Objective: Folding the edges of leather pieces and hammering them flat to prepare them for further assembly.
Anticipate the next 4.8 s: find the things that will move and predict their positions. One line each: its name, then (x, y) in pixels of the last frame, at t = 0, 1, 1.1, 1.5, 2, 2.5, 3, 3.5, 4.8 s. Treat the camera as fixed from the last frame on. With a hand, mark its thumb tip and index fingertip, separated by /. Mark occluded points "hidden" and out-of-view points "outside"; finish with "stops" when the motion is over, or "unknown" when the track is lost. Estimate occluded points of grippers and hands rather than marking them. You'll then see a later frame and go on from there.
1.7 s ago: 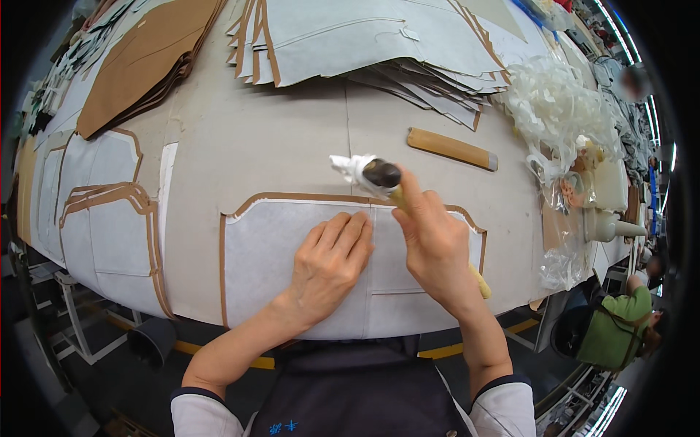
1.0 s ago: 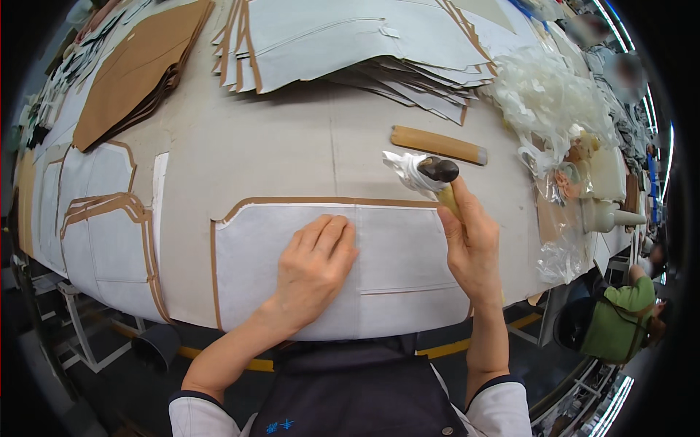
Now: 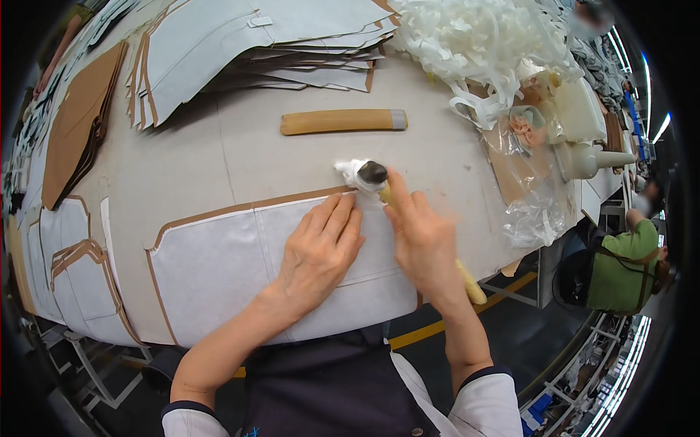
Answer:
hammer with yellow handle and white-wrapped head: (407, 216) (398, 224) (376, 225) (420, 204) (471, 212) stops
left hand: (351, 240)/(357, 210) (340, 256)/(341, 225) (314, 265)/(310, 236) (243, 271)/(231, 248) (242, 255)/(225, 229) (257, 245)/(239, 216) (255, 250)/(243, 220) (250, 250)/(241, 221) (173, 257)/(156, 237)
right hand: (389, 206)/(398, 158) (384, 217)/(379, 171) (365, 217)/(355, 172) (407, 196)/(404, 157) (388, 199)/(379, 179) (272, 233)/(250, 212) (272, 243)/(252, 216) (273, 240)/(253, 214) (398, 210)/(395, 181)

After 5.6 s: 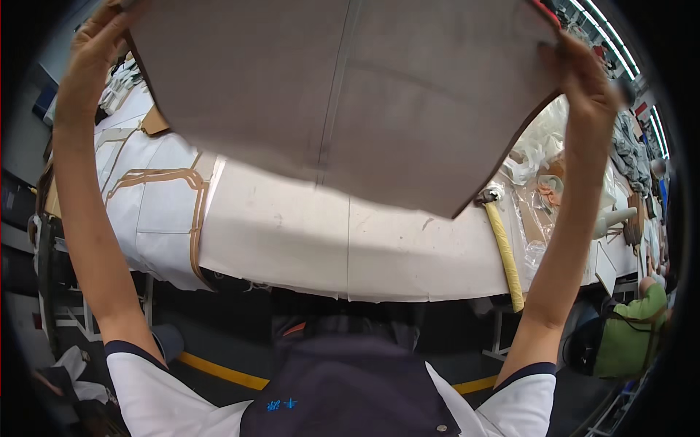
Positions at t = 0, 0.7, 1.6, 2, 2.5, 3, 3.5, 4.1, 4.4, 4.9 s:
brown leather panel with white backing: (339, 87) (345, 206) (341, 212) (351, 208) (351, 212) (346, 213) (343, 220) (340, 202) (243, 111) (205, 81)
left hand: (127, 18)/(142, 1) (232, 260)/(247, 247) (232, 258)/(237, 243) (215, 246)/(224, 231) (213, 237)/(223, 225) (245, 215)/(244, 204) (234, 184)/(242, 184) (245, 193)/(247, 182) (155, 140)/(161, 132) (144, 102)/(144, 101)
right hand: (552, 58)/(550, 29) (439, 277)/(429, 261) (454, 276)/(443, 261) (468, 264)/(466, 249) (465, 252)/(464, 238) (450, 281)/(454, 271) (440, 292)/(444, 273) (442, 251)/(453, 228) (370, 107)/(378, 85) (255, 61)/(258, 58)

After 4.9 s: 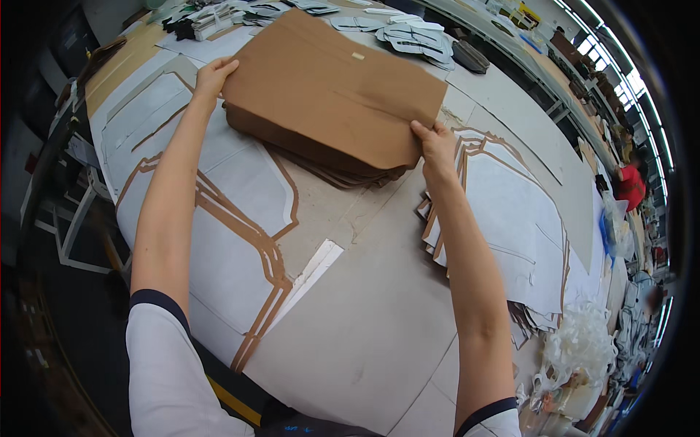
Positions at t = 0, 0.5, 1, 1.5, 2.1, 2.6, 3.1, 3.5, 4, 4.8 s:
brown leather panel with white backing: (334, 93) (337, 107) stops
brown leather panel with white backing: (512, 224) (512, 224) (509, 234) (580, 164) (408, 392) (391, 376) (399, 383) (398, 397) (400, 399) (414, 404)
left hand: (238, 62)/(238, 58) (233, 87)/(231, 85) (337, 174)/(344, 162) (483, 275)/(491, 251) (372, 286)/(377, 285) (415, 314)/(412, 300) (444, 335)/(448, 324) (448, 353)/(453, 343) (451, 353)/(456, 349) (443, 355)/(460, 356)
right hand: (413, 120)/(415, 114) (414, 141)/(417, 136) (490, 290)/(501, 280) (600, 278)/(604, 273) outside (497, 353)/(503, 343) (485, 338)/(492, 328) (464, 366)/(468, 355) (459, 360)/(465, 353) (462, 366)/(464, 360)

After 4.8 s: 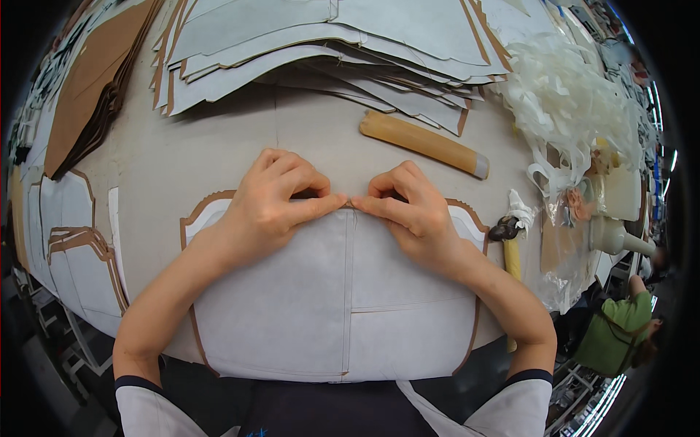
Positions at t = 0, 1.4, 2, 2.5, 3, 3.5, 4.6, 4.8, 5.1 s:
right hand: (373, 209)/(355, 201) (372, 207)/(363, 193) (365, 201)/(363, 195) (373, 219)/(365, 201) (371, 226)/(366, 208) (376, 215)/(363, 200) (384, 210)/(364, 199) (384, 212)/(363, 195) (383, 216)/(368, 201)

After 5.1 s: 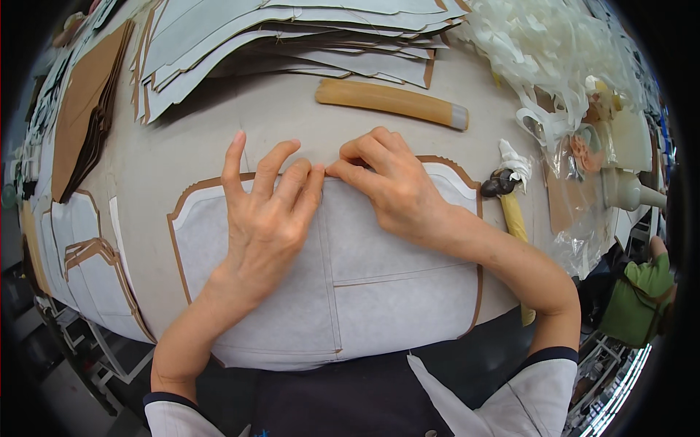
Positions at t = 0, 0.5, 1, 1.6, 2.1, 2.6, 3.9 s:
brown leather panel with white backing: (329, 269) (334, 269) (336, 270) (341, 272) (346, 275) (357, 274) (349, 276)
left hand: (300, 191)/(317, 167) (305, 195)/(320, 169) (312, 200)/(329, 170) (325, 198)/(345, 168) (364, 200)/(391, 163) (414, 187)/(429, 157) (439, 183)/(454, 182)
right hand: (361, 184)/(340, 170) (366, 188)/(347, 170) (388, 188)/(372, 170) (429, 186)/(412, 168) (438, 188)/(427, 169) (477, 197)/(483, 172) (466, 202)/(466, 189)

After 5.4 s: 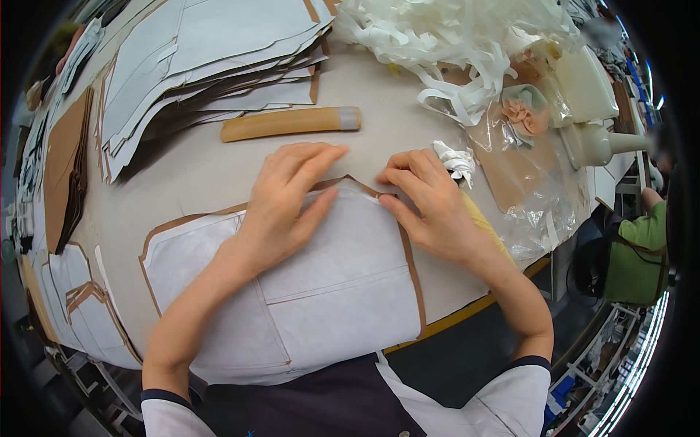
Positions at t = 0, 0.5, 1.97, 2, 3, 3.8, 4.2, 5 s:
brown leather panel with white backing: (276, 288) (267, 302) (275, 303) (275, 303) (272, 300) (273, 299) (272, 299) (267, 296)
flat bamboo folding tool with gray tape: (291, 122) (291, 122) (442, 196) (442, 196) (413, 157) (382, 135) (365, 129) (285, 133)
left hand: (330, 196)/(347, 164) (307, 220)/(320, 194) (303, 244)/(328, 211) (308, 248)/(331, 215) (343, 259)/(354, 231) (336, 264)/(357, 237) (338, 260)/(357, 240) (340, 263)/(351, 241)
right hand: (389, 207)/(378, 188) (384, 229)/(379, 202) (438, 213)/(404, 203) (438, 213)/(404, 205) (400, 207)/(384, 199) (390, 205)/(368, 196) (381, 203)/(361, 194) (296, 185)/(278, 189)

